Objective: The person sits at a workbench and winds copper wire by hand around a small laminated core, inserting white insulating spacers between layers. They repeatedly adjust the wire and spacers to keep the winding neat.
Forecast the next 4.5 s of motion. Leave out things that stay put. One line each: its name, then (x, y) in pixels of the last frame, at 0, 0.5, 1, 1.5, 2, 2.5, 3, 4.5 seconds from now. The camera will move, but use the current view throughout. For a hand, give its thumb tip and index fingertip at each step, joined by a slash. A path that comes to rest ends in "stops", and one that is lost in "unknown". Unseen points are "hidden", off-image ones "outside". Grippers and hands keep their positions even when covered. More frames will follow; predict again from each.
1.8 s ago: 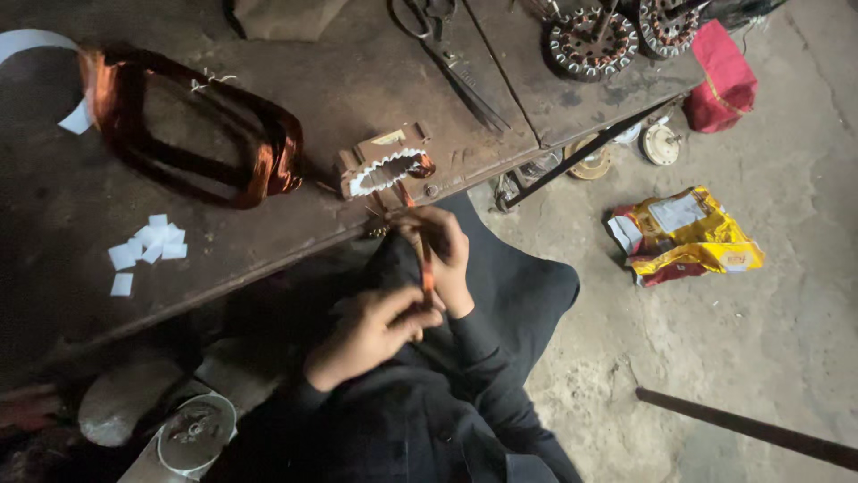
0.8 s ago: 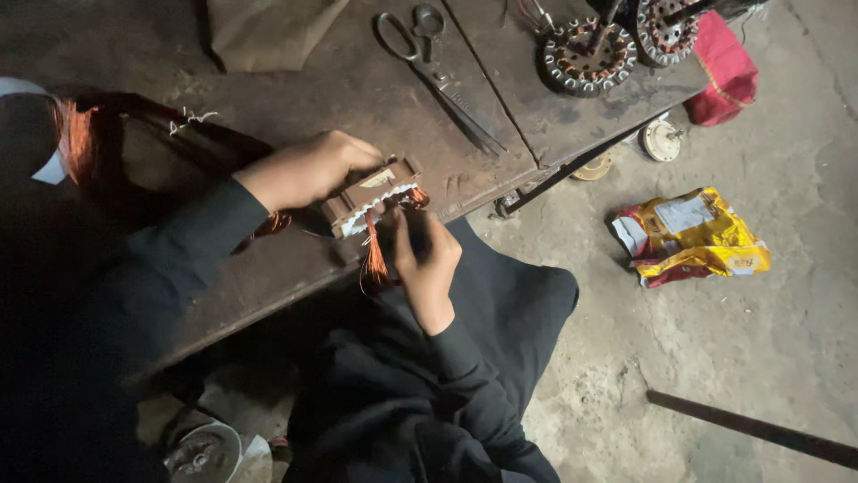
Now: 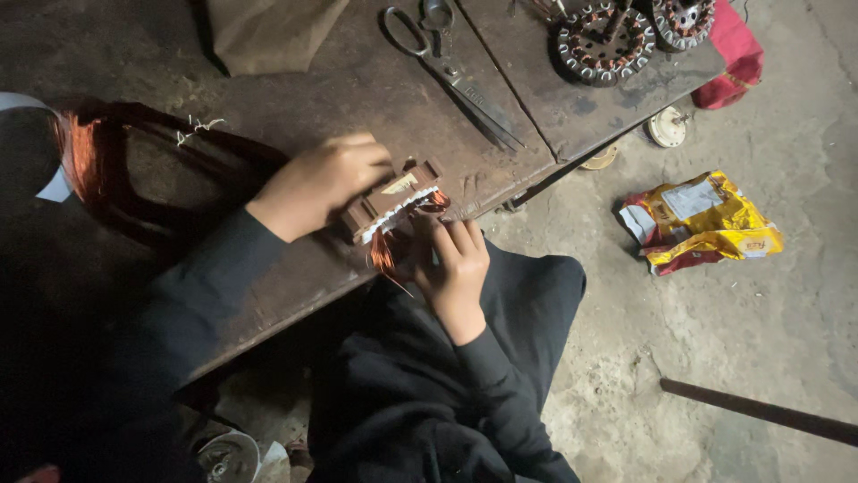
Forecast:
brown laminated stator core with white slot liners: (393, 203) (394, 210) (371, 203) (340, 194) (336, 183) (335, 180) (374, 188) (373, 202)
small copper wire coil: (387, 255) (398, 251) (379, 238) (366, 231) (373, 227) (411, 206) (420, 222) (394, 227)
left hand: (367, 180)/(385, 175) (358, 192)/(387, 180) (343, 164)/(356, 156) (302, 165)/(325, 142) (296, 156)/(320, 137) (302, 174)/(324, 163) (336, 188)/(344, 179) (327, 205)/(326, 204)
right hand: (423, 246)/(425, 218) (423, 245)/(425, 222) (394, 239)/(402, 220) (404, 249)/(389, 217) (400, 250)/(398, 213) (416, 217)/(412, 227) (415, 265)/(425, 244) (380, 246)/(390, 231)

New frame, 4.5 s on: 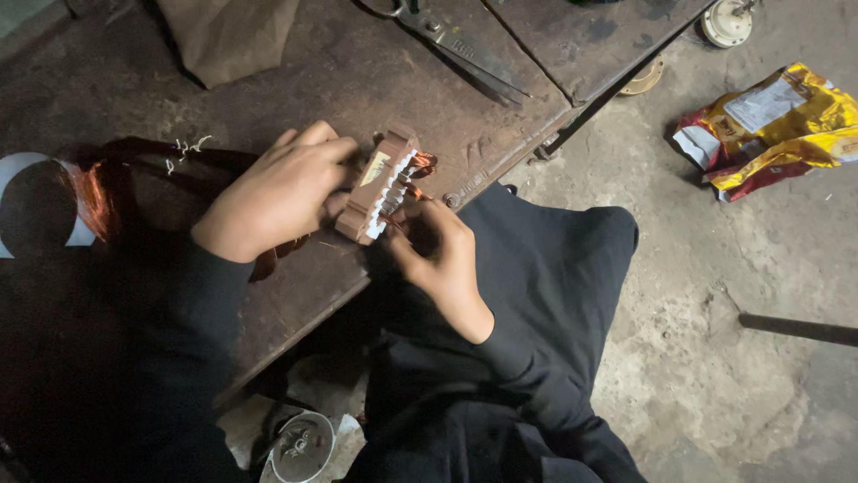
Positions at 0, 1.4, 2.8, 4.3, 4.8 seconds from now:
brown laminated stator core with white slot liners: (379, 186) (387, 185) (388, 182) (391, 171) (394, 171)
small copper wire coil: (408, 211) (429, 224) (435, 230) stops
left hand: (331, 200)/(330, 200) (356, 185)/(363, 167) (357, 182)/(379, 154) (342, 173)/(359, 146) (456, 280)/(449, 282)
right hand: (397, 234)/(404, 216) (423, 272)/(427, 259) (446, 317)/(435, 256) (473, 299)/(456, 273) (468, 297)/(460, 274)

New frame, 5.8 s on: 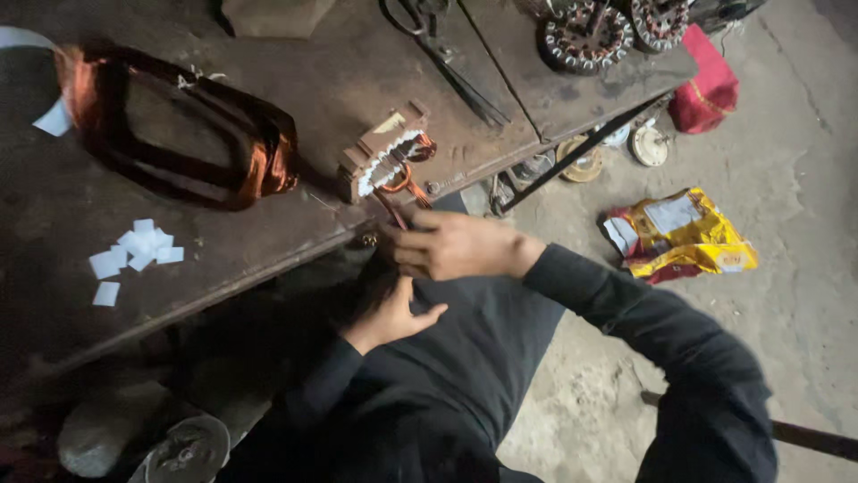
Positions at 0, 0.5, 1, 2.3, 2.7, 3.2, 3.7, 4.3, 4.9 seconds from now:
small copper wire coil: (402, 204) (407, 205) (403, 174) (395, 185) (394, 189) (393, 183) (405, 186) (402, 179) (400, 179)
left hand: (443, 305)/(414, 285) (386, 234)/(391, 215) (360, 101)/(372, 88) (359, 151)/(357, 141) (362, 174)/(357, 154) (340, 164)/(343, 160) (366, 163)/(358, 152) (363, 157)/(356, 154) (348, 171)/(354, 139)
right hand: (429, 264)/(409, 254) (410, 238)/(419, 217) (400, 160)/(420, 170) (403, 179)/(408, 161) (404, 184)/(408, 164) (407, 175)/(410, 160) (413, 169)/(420, 152) (418, 169)/(420, 145) (415, 158)/(419, 147)

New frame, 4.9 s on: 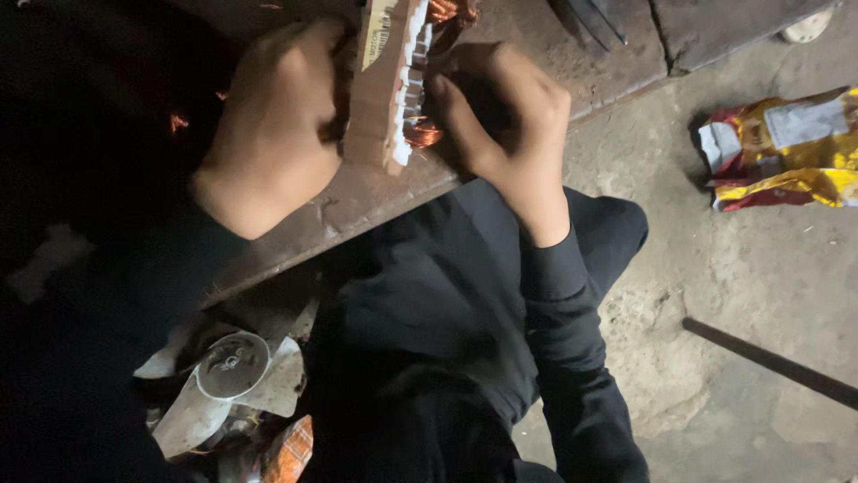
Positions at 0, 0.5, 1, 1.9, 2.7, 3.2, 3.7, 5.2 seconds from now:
brown laminated stator core with white slot liners: (389, 78) (393, 92) (397, 90) (406, 78) (401, 74) (400, 72) (409, 68) (396, 60)
small copper wire coil: (424, 129) (424, 135) (425, 138) (429, 128) (421, 127) (420, 127) (425, 125) (413, 114)
left hand: (343, 107)/(347, 53) (356, 109)/(337, 60) (383, 83)/(361, 64) (382, 59)/(376, 36) (375, 54)/(381, 26) (374, 55)/(367, 50) (406, 54)/(398, 11) (251, 321)/(239, 316)
right hand: (450, 89)/(457, 72) (438, 92)/(449, 81) (446, 91)/(457, 87) (452, 83)/(463, 80) (438, 66)/(456, 74) (436, 72)/(460, 79) (445, 79)/(461, 83) (497, 214)/(496, 198)

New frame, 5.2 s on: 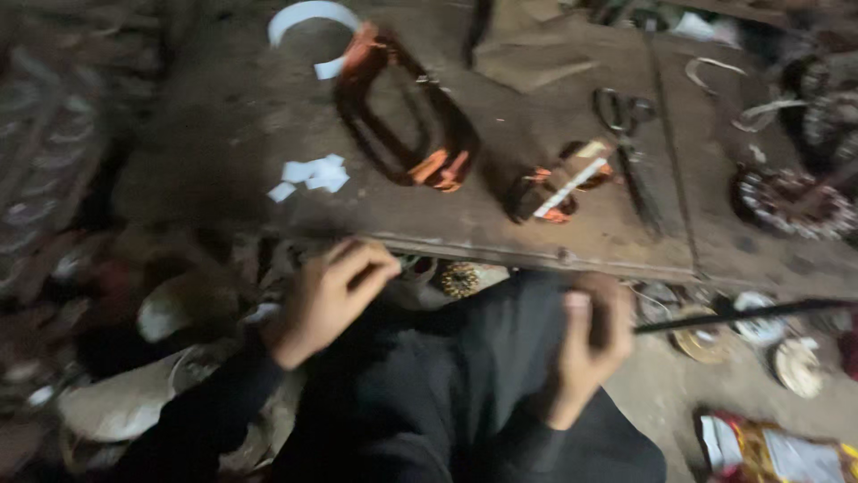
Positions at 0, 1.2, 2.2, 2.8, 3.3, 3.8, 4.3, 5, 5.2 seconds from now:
brown laminated stator core with white slot liners: (566, 182) (563, 196) (563, 200) (564, 205) (561, 202) (557, 204) stops
left hand: (389, 269)/(384, 262) (594, 153)/(610, 150) (572, 165)/(601, 148) (560, 206)/(594, 163) (555, 198)/(602, 154) (555, 192)/(598, 159) (559, 202)/(599, 159) (553, 187)/(592, 156) (552, 181)/(594, 155)
right hand: (577, 289)/(579, 281) (556, 225)/(581, 215) (573, 224)/(580, 212) (574, 231)/(579, 201) (580, 226)/(584, 218) (575, 219)/(580, 225) (572, 213)/(578, 221) stops

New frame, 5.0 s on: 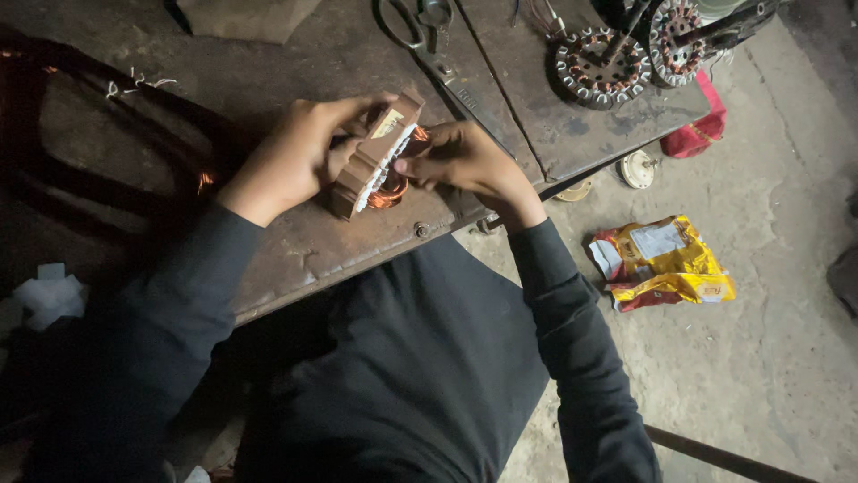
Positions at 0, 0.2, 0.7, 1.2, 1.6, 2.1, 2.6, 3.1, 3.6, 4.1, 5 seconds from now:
brown laminated stator core with white slot liners: (377, 156) (378, 156) (372, 151) (374, 148) (379, 151) (381, 141) (372, 148) (374, 148) (372, 150) (370, 148) (368, 171)
small copper wire coil: (389, 192) (389, 192) (383, 192) (383, 192) (383, 197) (380, 189) (373, 193) (382, 180) (387, 180) (389, 170) (391, 192)
left hand: (366, 147)/(389, 95) (361, 141)/(390, 94) (367, 153)/(384, 103) (369, 154)/(386, 98) (363, 147)/(383, 102) (305, 207)/(314, 176) (297, 163)/(329, 140) (325, 132)/(349, 122) (298, 155)/(330, 138) (330, 218)/(358, 171) (345, 238)/(322, 189)
right hand: (405, 170)/(411, 174) (399, 170)/(409, 176) (396, 166)/(398, 157) (398, 145)/(419, 86) (411, 153)/(422, 109) (407, 145)/(427, 104) (405, 152)/(419, 96) (416, 165)/(475, 113) (365, 224)/(386, 182) (377, 203)/(382, 191) (378, 225)/(389, 219)

